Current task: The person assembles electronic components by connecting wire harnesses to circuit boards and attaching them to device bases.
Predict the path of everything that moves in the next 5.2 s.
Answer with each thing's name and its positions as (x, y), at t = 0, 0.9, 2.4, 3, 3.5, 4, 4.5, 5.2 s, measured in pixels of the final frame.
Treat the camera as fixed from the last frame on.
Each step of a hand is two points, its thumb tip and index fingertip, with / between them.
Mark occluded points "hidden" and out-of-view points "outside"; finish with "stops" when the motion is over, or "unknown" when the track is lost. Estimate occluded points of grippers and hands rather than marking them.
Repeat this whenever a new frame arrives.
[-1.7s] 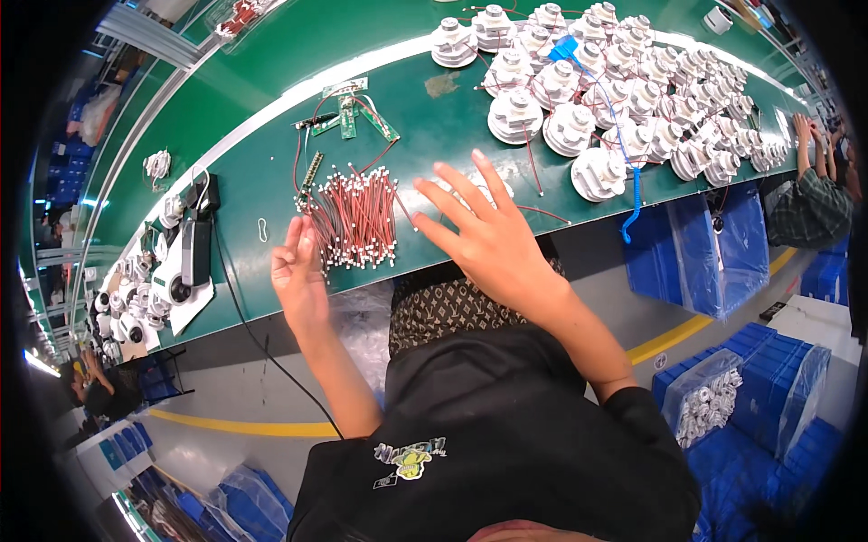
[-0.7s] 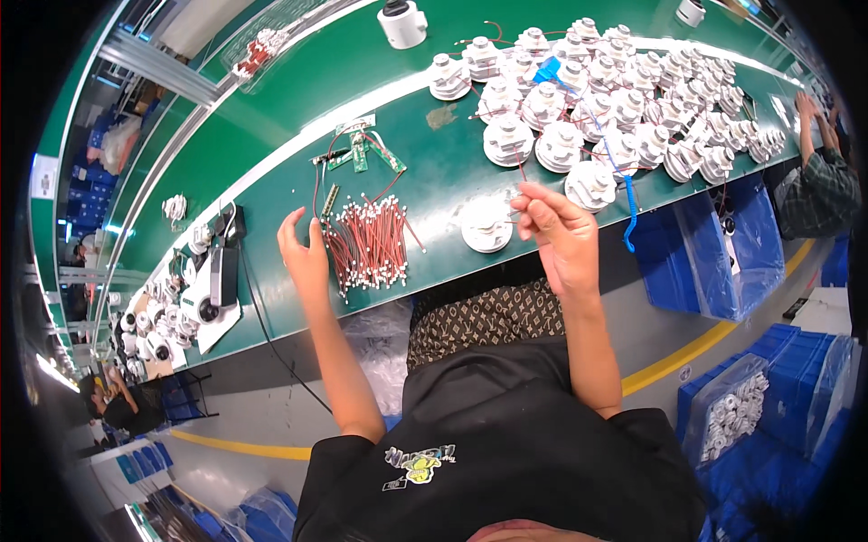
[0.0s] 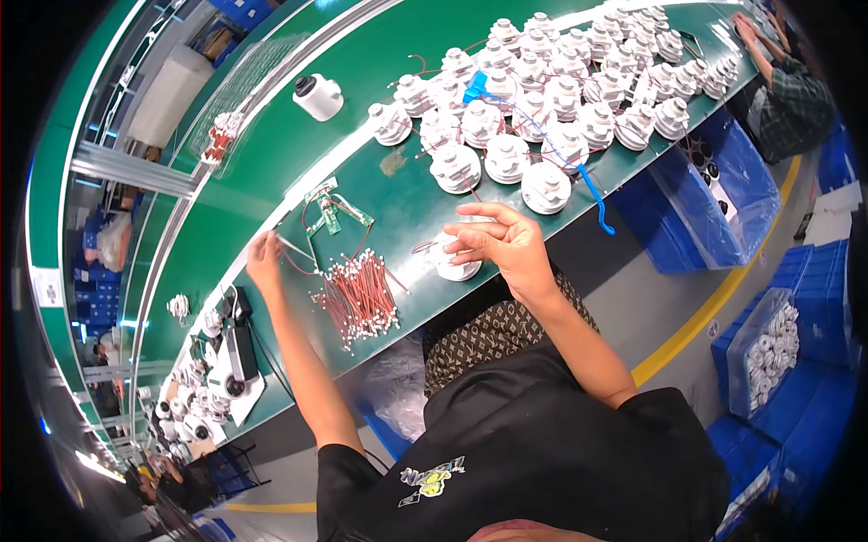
green circuit board assembly: (290, 248) (254, 277) (418, 315) (418, 313) (422, 302) (437, 315) (428, 310) (414, 307)
left hand: (268, 235)/(267, 233) (214, 276)/(214, 267) (400, 297)/(410, 275) (403, 296)/(410, 277) (413, 299)/(414, 276) (422, 301)/(420, 279) (413, 298)/(413, 275) (430, 300)/(408, 275)
right hand: (467, 231)/(458, 212) (487, 221)/(474, 210) (433, 291)/(422, 277) (430, 295)/(419, 274) (433, 295)/(426, 282) (432, 292)/(429, 279) (435, 292)/(434, 278) (445, 295)/(437, 283)

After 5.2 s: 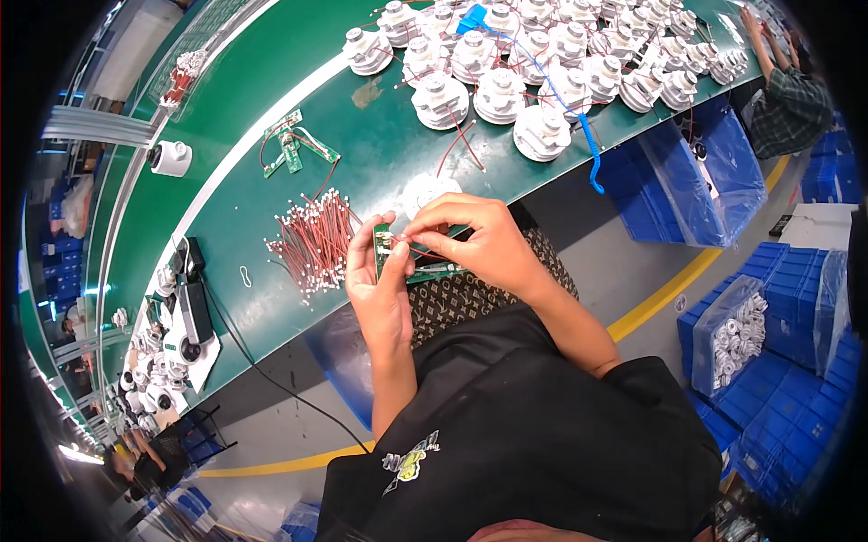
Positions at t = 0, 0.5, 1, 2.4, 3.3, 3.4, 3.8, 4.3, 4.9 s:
green circuit board assembly: (388, 253) (403, 255) (406, 255) (399, 240) (383, 257) (379, 253) (378, 244) (387, 232) (393, 226)
left hand: (404, 246)/(379, 217) (389, 249)/(395, 220) (393, 249)/(398, 220) (397, 243)/(385, 213) (365, 243)/(380, 216) (359, 243)/(375, 216) (361, 232)/(374, 204) (366, 220)/(378, 191) (373, 218)/(384, 186)
right hand: (422, 241)/(414, 226) (419, 239)/(413, 219) (420, 240)/(412, 221) (411, 235)/(412, 220) (449, 129)/(445, 119) (464, 122)/(469, 114) (460, 150)/(458, 139) (417, 217)/(413, 208) (415, 212)/(412, 203)

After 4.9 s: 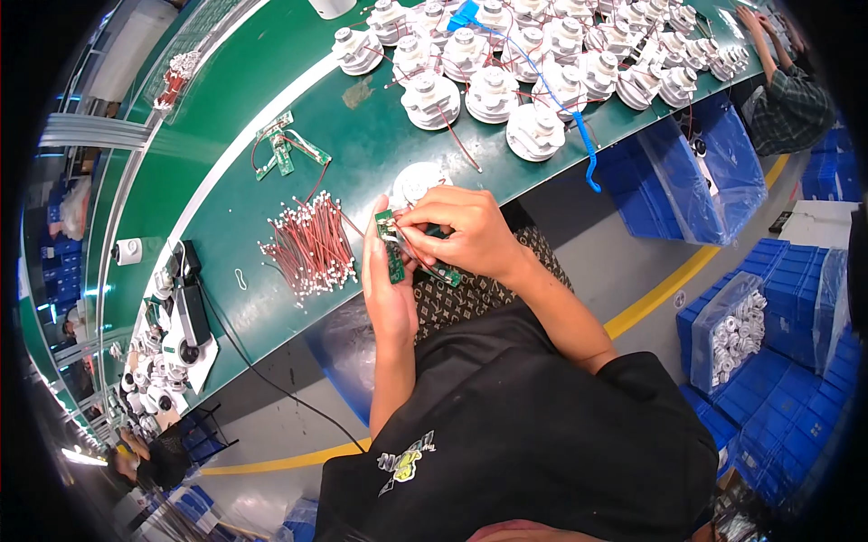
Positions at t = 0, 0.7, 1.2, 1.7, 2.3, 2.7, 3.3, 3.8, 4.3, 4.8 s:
white round device base: (422, 184) (422, 184) (422, 184) (422, 184) (422, 184) (422, 184) (422, 184) (450, 191) (400, 186) (271, 69)
green circuit board assembly: (392, 245) (404, 241) (419, 249) (433, 246) (438, 248) (443, 253) (449, 247) (435, 243) (354, 213) (281, 85)
left hand: (371, 239)/(382, 203) (403, 245)/(373, 210) (431, 243)/(379, 215) (422, 246)/(384, 212) (417, 246)/(385, 213) (389, 258)/(384, 216) (413, 262)/(394, 220) (405, 245)/(378, 201) (433, 183)/(363, 138) (293, 55)/(253, 77)
right hand: (414, 231)/(411, 222) (409, 234)/(409, 224) (414, 239)/(408, 229) (418, 241)/(416, 232) (418, 250)/(415, 240) (420, 248)/(419, 241) (422, 251)/(422, 243) (469, 202)/(461, 174) (531, 168)/(481, 155) (440, 227)/(440, 208)

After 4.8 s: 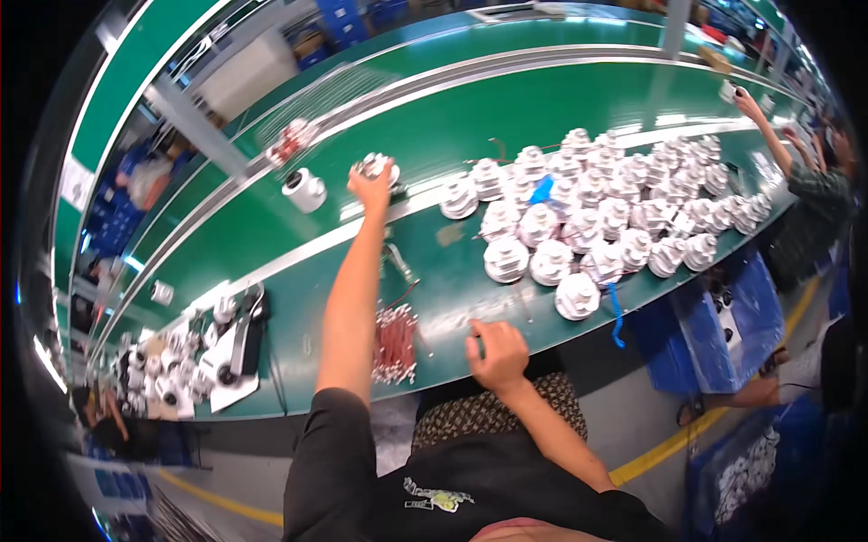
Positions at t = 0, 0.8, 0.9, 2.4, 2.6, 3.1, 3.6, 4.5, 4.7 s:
white round device base: (377, 171) (362, 195) stops
green circuit board assembly: (387, 194) (310, 245) stops
red and black wire harness: hidden hidden hidden hidden hidden hidden (387, 335) (542, 386) (546, 374)
left hand: (393, 160)/(355, 164) (333, 316)/(308, 265) (333, 315)/(309, 262) (509, 368)/(506, 326) (506, 347)/(506, 308) (457, 380)/(457, 367) (395, 332)/(388, 332) (486, 349)/(490, 342) (504, 306)/(485, 277)
right hand: (471, 338)/(475, 323) (478, 340)/(480, 325) (478, 341)/(480, 326) (521, 371)/(517, 326) (515, 360)/(518, 318) (524, 388)/(526, 341) (512, 357)/(517, 337) (541, 344)/(533, 343) (545, 355)/(536, 355)

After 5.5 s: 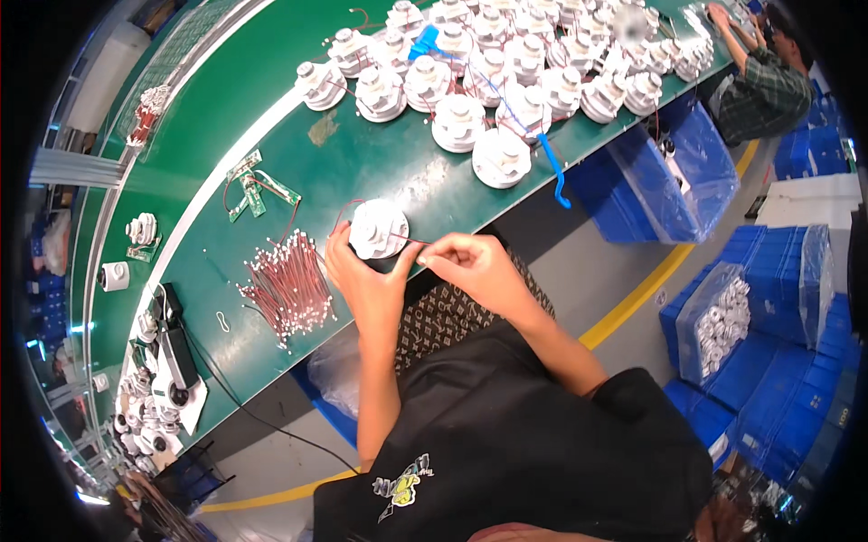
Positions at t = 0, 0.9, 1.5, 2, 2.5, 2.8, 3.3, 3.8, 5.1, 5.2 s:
green circuit board assembly: (258, 172) (258, 172) (258, 172) (258, 172) (258, 172) (248, 168) (205, 195) (153, 299) (345, 303) (341, 305)
red and black wire harness: (411, 241) (433, 227) (442, 214) stops
left hand: (411, 248)/(348, 223) (409, 262)/(360, 217) (415, 262)/(338, 204) (356, 233)/(361, 221) (215, 203)/(213, 188) (248, 161)/(245, 154) (179, 178)/(185, 177) (123, 309)/(126, 282) (322, 287)/(339, 253) (319, 291)/(334, 255)
right hand: (430, 261)/(426, 259) (413, 248)/(412, 248) (447, 240)/(437, 234) (343, 250)/(328, 225) (380, 211)/(371, 191) (389, 221)/(387, 212) (394, 213)/(380, 207) (370, 242)/(368, 232) (362, 282)/(352, 272) (361, 286)/(353, 273)

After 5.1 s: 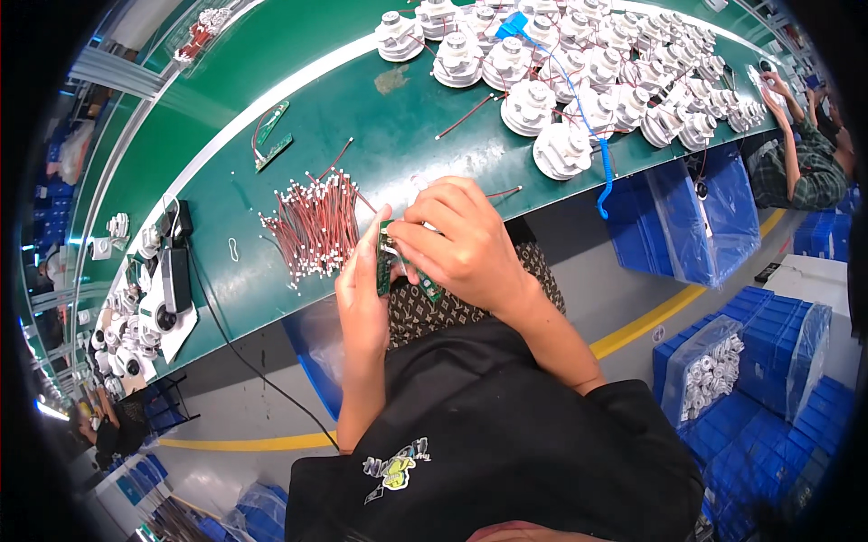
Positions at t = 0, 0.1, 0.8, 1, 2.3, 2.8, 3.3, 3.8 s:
green circuit board assembly: (388, 260) (384, 261) (394, 254) (387, 260) (407, 264) (419, 258) (422, 263) (425, 268)
red and black wire harness: (499, 194) (499, 194) (499, 194) (489, 201) (435, 243) (434, 237) (431, 239) hidden
left hand: (366, 239)/(387, 210) (362, 242)/(383, 211) (377, 249)/(381, 216) (366, 243)/(373, 212) (389, 244)/(402, 214) (399, 243)/(407, 211) (398, 267)/(402, 214) (415, 270)/(395, 218)
right hand: (409, 243)/(404, 230) (407, 247)/(405, 230) (406, 246)/(401, 227) (446, 213)/(443, 175) (437, 248)/(433, 237) (435, 248)/(435, 240) (432, 252)/(434, 245) (420, 251)/(422, 244)

